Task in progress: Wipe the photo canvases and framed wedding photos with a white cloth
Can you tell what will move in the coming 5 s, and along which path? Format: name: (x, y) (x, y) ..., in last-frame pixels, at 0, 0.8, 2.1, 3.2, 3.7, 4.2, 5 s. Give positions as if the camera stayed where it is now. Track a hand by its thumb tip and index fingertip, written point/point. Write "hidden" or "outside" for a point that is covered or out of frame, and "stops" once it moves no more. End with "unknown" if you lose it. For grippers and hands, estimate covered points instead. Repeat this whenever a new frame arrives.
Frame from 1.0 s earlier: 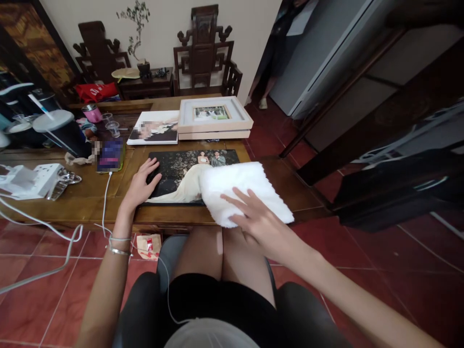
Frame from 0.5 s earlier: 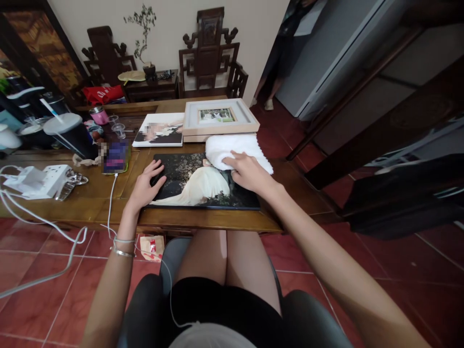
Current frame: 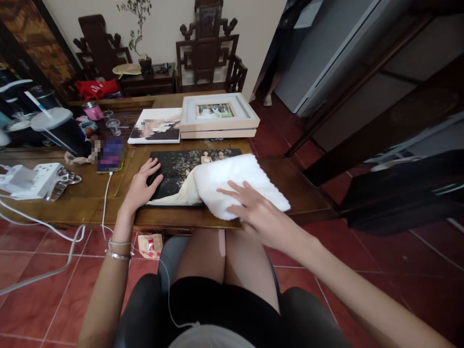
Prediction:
white cloth: (238, 187) (246, 201) (222, 154) (215, 147) (219, 200) (209, 147) (199, 155)
right hand: (248, 212)/(225, 214) (255, 230)/(234, 233) (226, 173)/(207, 171) (214, 163)/(197, 159) (221, 231)/(201, 230) (207, 164)/(190, 160) (197, 171)/(181, 167)

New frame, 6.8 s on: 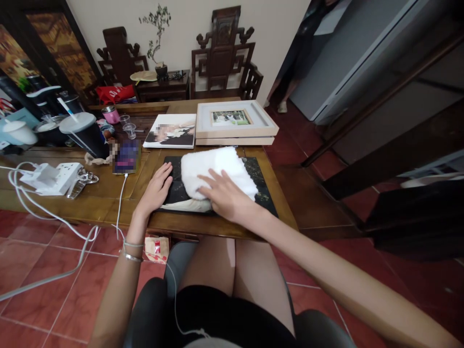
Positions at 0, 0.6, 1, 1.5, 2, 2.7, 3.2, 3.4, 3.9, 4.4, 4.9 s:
white cloth: (216, 174) (201, 196) (226, 168) (195, 154) (255, 196) (257, 165) (265, 198) (255, 161) (261, 205) (248, 157) (252, 210)
left hand: (174, 177)/(176, 167) (165, 171)/(171, 163) (173, 178)/(175, 169) stops
right hand: (218, 195)/(198, 192) (198, 227)/(188, 228) (230, 188)/(207, 187) (197, 168)/(186, 168) (262, 230)/(237, 226) (265, 192)/(244, 189) (276, 224)/(254, 230) (263, 180)/(244, 181) (268, 241)/(248, 244) (250, 175)/(232, 172) (256, 245)/(233, 242)

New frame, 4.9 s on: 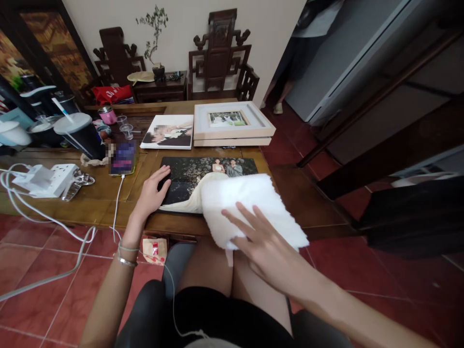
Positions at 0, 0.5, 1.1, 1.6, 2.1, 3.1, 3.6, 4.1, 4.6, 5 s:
white cloth: (249, 211) (235, 159) (232, 205) (233, 159) (227, 198) (217, 188) (217, 167) (211, 177) (213, 176) (208, 186)
right hand: (254, 246)/(230, 243) (236, 179)/(217, 174) (242, 235)/(220, 236) (231, 180)/(213, 175) (233, 225)/(209, 222) (224, 213)/(203, 213) (212, 192)/(195, 186) (215, 198)/(196, 195) (207, 203)/(191, 198) (210, 208)/(191, 206)

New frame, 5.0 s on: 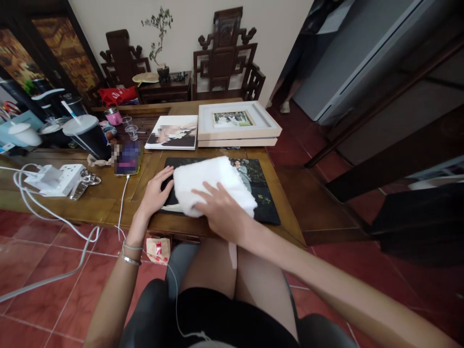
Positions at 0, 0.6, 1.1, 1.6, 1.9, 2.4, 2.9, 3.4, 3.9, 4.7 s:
white cloth: (212, 187) (213, 189) (240, 171) (201, 198) (249, 186) (222, 183) (214, 163) (201, 155) (257, 194) (259, 161)
left hand: (174, 180)/(178, 171) (171, 177)/(177, 169) (174, 179)/(178, 172) (165, 172)/(172, 165) (177, 180)/(179, 169) (175, 179)/(178, 170) (181, 185)/(181, 174) (181, 185)/(180, 175) (178, 182)/(178, 170) (178, 182)/(179, 170)
right hand: (213, 209)/(194, 207) (202, 215)/(189, 214) (231, 188)/(213, 181) (209, 230)/(193, 233) (263, 214)/(236, 213) (221, 210)/(197, 208) (208, 176)/(191, 175) (201, 170)/(189, 168) (264, 232)/(241, 230) (267, 187)/(247, 184)

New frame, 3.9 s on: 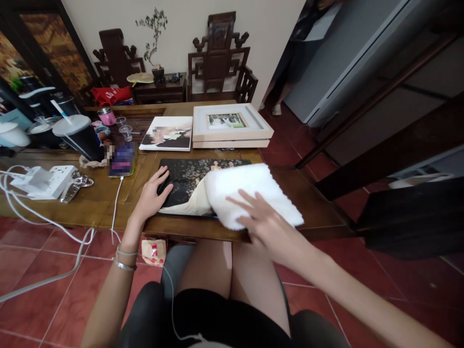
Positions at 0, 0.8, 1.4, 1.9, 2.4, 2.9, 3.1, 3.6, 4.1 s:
white cloth: (250, 195) (252, 163) (250, 183) (254, 182) (244, 177) (248, 195) (247, 218) (236, 158) (234, 208)
right hand: (257, 232)/(235, 231) (260, 187)/(240, 185) (262, 208)/(241, 211) (261, 215)/(243, 217) (253, 198)/(233, 200) (254, 227)/(235, 231) (258, 248)/(240, 257) (237, 178)/(221, 174) (245, 240)/(223, 244)

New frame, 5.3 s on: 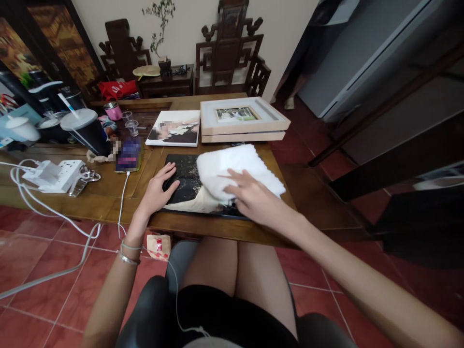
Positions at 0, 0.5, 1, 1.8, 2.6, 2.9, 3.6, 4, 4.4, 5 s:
white cloth: (236, 173) (244, 172) (234, 173) (224, 196) (226, 202) (222, 171) (221, 204) (214, 165) (211, 177) (241, 164)
right hand: (245, 195)/(225, 195) (239, 200)/(220, 195) (241, 195)/(221, 195) (235, 223)/(215, 226) (231, 235)/(210, 233) (226, 192)/(205, 191) (216, 238)/(200, 234) (212, 183)/(194, 181) (199, 198)/(187, 196) (231, 181)/(213, 177)

